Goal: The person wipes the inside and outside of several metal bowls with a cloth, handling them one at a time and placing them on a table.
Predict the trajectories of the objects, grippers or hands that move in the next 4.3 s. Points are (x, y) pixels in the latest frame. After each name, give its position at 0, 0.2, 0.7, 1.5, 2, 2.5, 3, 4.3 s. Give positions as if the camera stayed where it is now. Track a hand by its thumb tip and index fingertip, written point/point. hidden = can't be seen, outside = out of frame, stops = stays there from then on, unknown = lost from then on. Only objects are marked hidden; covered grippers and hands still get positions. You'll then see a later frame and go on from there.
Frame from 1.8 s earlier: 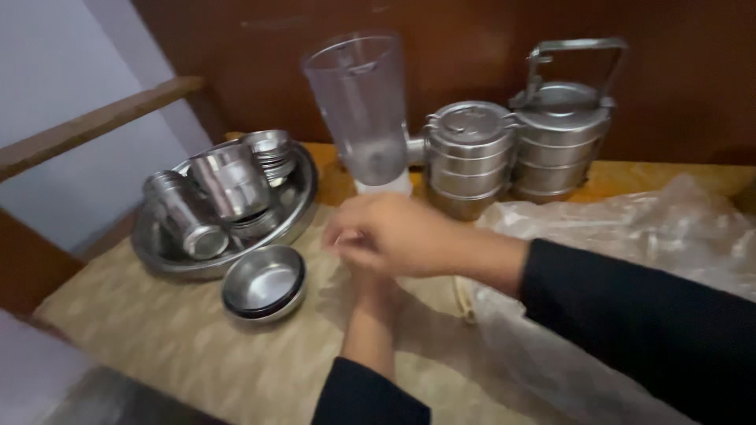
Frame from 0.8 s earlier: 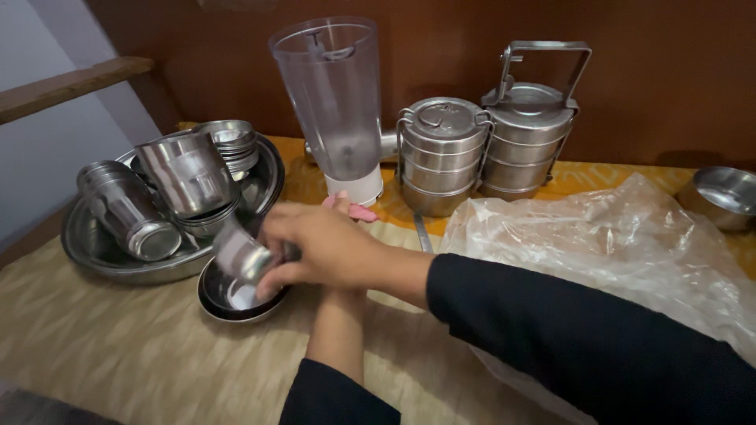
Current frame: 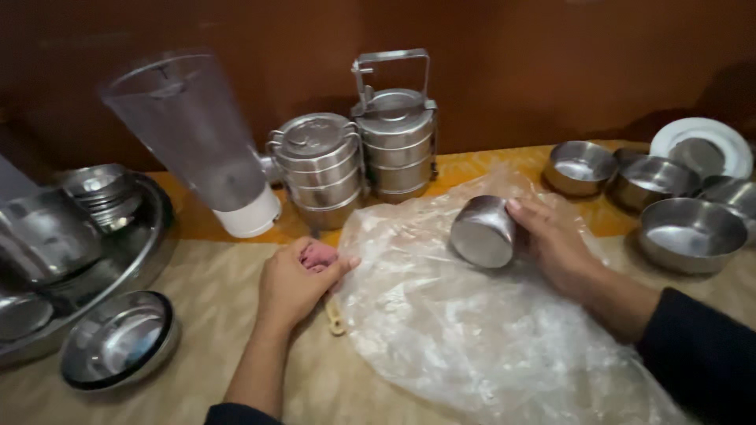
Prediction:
small steel bowl: (484, 231) (499, 239) (510, 264) (547, 222) (524, 222) (539, 235) (549, 235) (534, 246)
pink cloth: (317, 254) (332, 254) (336, 270) (490, 201) (547, 214) (474, 234) (511, 217) (517, 218)
left hand: (351, 264)/(330, 266) (365, 264)/(341, 262) (354, 281)/(339, 274) (487, 207)/(491, 183) (574, 265)/(571, 240) (475, 217)/(480, 224) (501, 229)/(507, 218) (518, 225)/(518, 222)
right hand: (512, 209)/(498, 214) (526, 217)/(503, 223) (486, 303)/(502, 259) (504, 263)/(511, 230) (512, 284)/(504, 220) (498, 283)/(495, 241) (504, 278)/(498, 231) (499, 291)/(493, 249)

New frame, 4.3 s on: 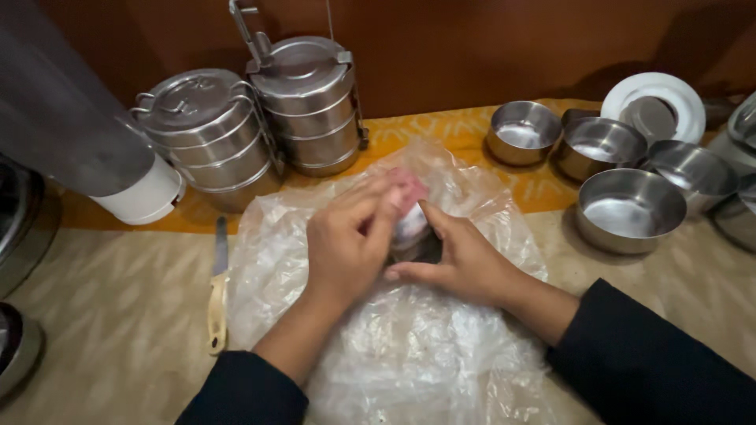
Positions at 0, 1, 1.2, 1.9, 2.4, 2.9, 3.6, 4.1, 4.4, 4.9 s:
small steel bowl: (412, 231) (400, 229) (410, 229) (400, 231) (420, 239) (401, 218) (440, 246) (412, 217) (424, 179) (428, 215)
pink cloth: (405, 192) (364, 223) (377, 207) (366, 226) (404, 200) (421, 203) (429, 217) (370, 263) (384, 256) (364, 206)
left hand: (403, 202)/(410, 197) (351, 198)/(374, 207) (364, 217)/(382, 212) (358, 203)/(372, 191) (404, 225)/(418, 201) (413, 245)/(427, 224) (416, 255)/(433, 219) (345, 196)/(405, 201) (314, 197)/(409, 211) (358, 198)/(368, 175)
right hand: (399, 275)/(398, 224) (394, 276)/(393, 263) (408, 275)/(408, 266) (401, 286)/(403, 271) (408, 272)/(400, 258) (414, 263)/(407, 212) (413, 274)/(400, 245) (414, 291)/(399, 261) (423, 237)/(409, 219) (467, 183)/(434, 185)

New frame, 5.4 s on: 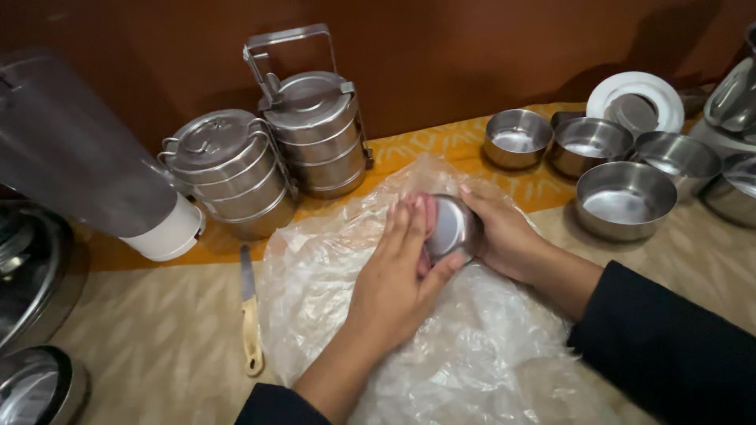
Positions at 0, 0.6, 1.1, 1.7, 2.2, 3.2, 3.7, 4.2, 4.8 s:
small steel bowl: (450, 229) (439, 232) (435, 231) (454, 224) (445, 230) (422, 214) (398, 222) (424, 222) (422, 224)
pink cloth: (424, 218) (416, 227) (392, 249) (448, 225) (423, 236) (378, 256) (381, 280) (371, 215) (367, 221)
left hand: (464, 259)/(420, 194) (457, 275)/(409, 206) (396, 240)/(395, 210) (417, 195)/(416, 164) (455, 205)/(409, 152) (357, 206)/(369, 197) (371, 196)/(392, 209) (374, 222)/(363, 188) (379, 216)/(372, 197)
right hand: (462, 185)/(435, 197) (458, 192)/(427, 212) (460, 187)/(431, 206) (465, 188)/(440, 187) (459, 192)/(436, 208) (450, 260)/(420, 242) (435, 254)/(446, 155) (437, 271)/(420, 192) (471, 192)/(421, 193)

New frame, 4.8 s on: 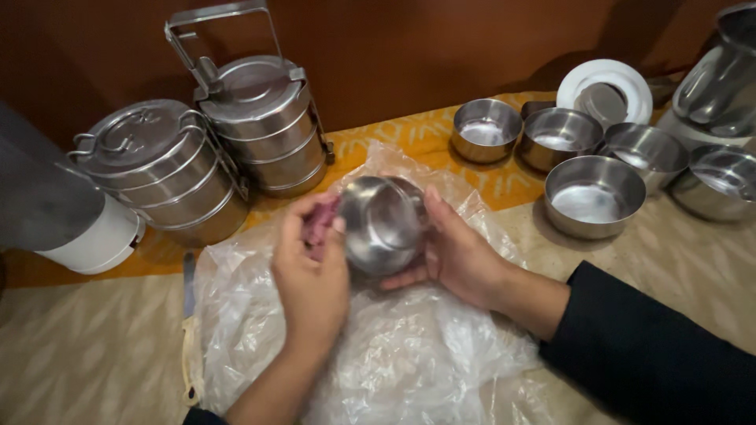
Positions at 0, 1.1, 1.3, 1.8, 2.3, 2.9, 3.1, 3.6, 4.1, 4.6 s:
small steel bowl: (382, 226) (411, 232) (408, 236) (409, 237) (404, 236) (404, 226) (406, 218) (418, 214) (425, 225) (419, 228)
pink cloth: (320, 224) (365, 227) (344, 225) (363, 249) (359, 258) (369, 242) (413, 246) (406, 252) (429, 267) (429, 271)
left hand: (332, 219)/(325, 197) (474, 310)/(430, 230) (470, 297)/(407, 223) (466, 314)/(428, 242) (468, 330)/(423, 247) (466, 289)/(387, 223) (429, 266)/(422, 233) (390, 179)/(380, 153) (431, 273)/(432, 224) (420, 260)/(417, 254)
right hand: (433, 189)/(383, 189) (427, 176)/(379, 202) (418, 186)/(368, 213) (424, 184)/(379, 222) (418, 187)/(368, 227) (431, 176)/(391, 200) (433, 175)/(391, 200) (450, 167)/(394, 198) (454, 168)/(392, 203) (452, 180)/(403, 226)

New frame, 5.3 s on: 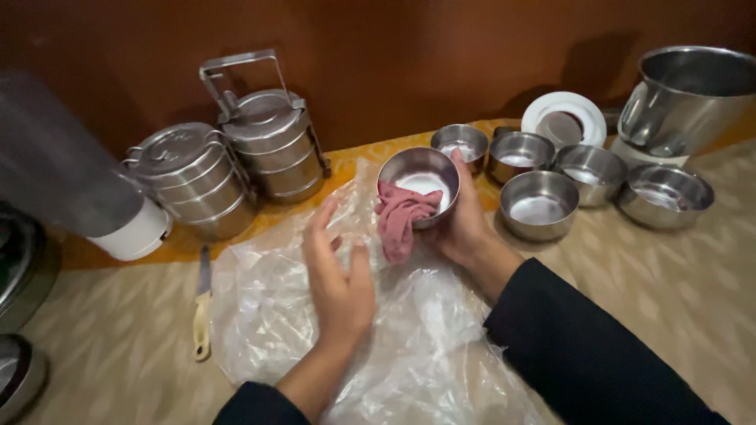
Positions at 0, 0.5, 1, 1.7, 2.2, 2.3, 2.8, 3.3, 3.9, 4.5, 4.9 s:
small steel bowl: (418, 188) (401, 206) (384, 215) (374, 205) (319, 176) (327, 191) (323, 188) (312, 175) (340, 186) (320, 189) (320, 218)
pink cloth: (402, 216) (414, 244) (390, 255) (355, 212) (296, 185) (302, 198) (324, 224) (323, 241) (333, 245) (321, 255) (279, 212)
left hand: (354, 243)/(328, 200) (396, 259)/(416, 217) (388, 284)/(398, 221) (353, 260)/(353, 229) (284, 207)/(292, 178) (292, 216)/(300, 188) (329, 237)/(322, 219) (317, 228)/(326, 218) (333, 239)/(333, 228) (320, 231)/(323, 222) (261, 194)/(282, 189)
right hand: (461, 148)/(396, 172) (430, 158)/(376, 202) (407, 174)/(370, 204) (383, 171)/(367, 193) (327, 117)/(288, 164) (333, 124)/(298, 163) (328, 139)/(313, 168) (319, 161)/(302, 133) (358, 130)/(346, 159) (342, 145)/(338, 161) (309, 178)/(325, 201)

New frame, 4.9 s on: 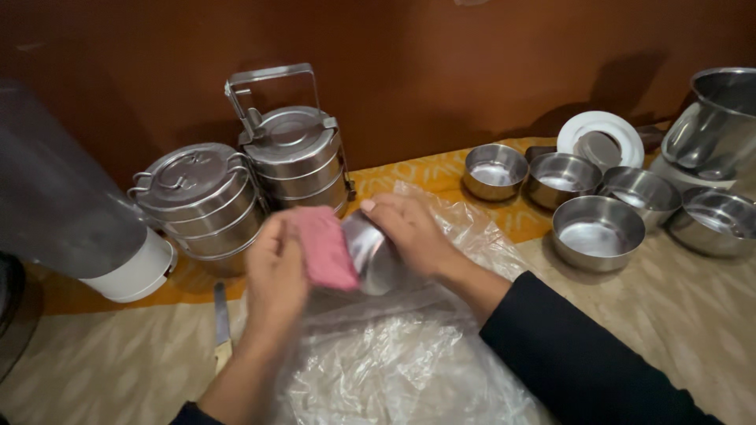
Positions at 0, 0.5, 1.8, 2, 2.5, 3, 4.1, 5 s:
small steel bowl: (372, 253) hidden (350, 212) (333, 227) (358, 253) (352, 245) (342, 261) (321, 283)
pink cloth: (324, 246) (353, 242) (307, 249) (357, 266) (319, 226) (347, 255) (351, 250) (295, 260)
left hand: (304, 225)/(326, 219) (367, 256)/(362, 231) (337, 243)/(310, 218) (366, 257)/(357, 237) (334, 232)/(302, 198) (283, 236)/(342, 229) (304, 237)/(345, 238) (296, 239)/(345, 228)
right hand: (363, 208)/(375, 233) (345, 276)/(332, 242) (359, 253)/(364, 171) (393, 194)/(344, 197) (369, 205)/(339, 233) (390, 191)/(361, 205) (346, 300)/(351, 264) (330, 303)/(316, 232)

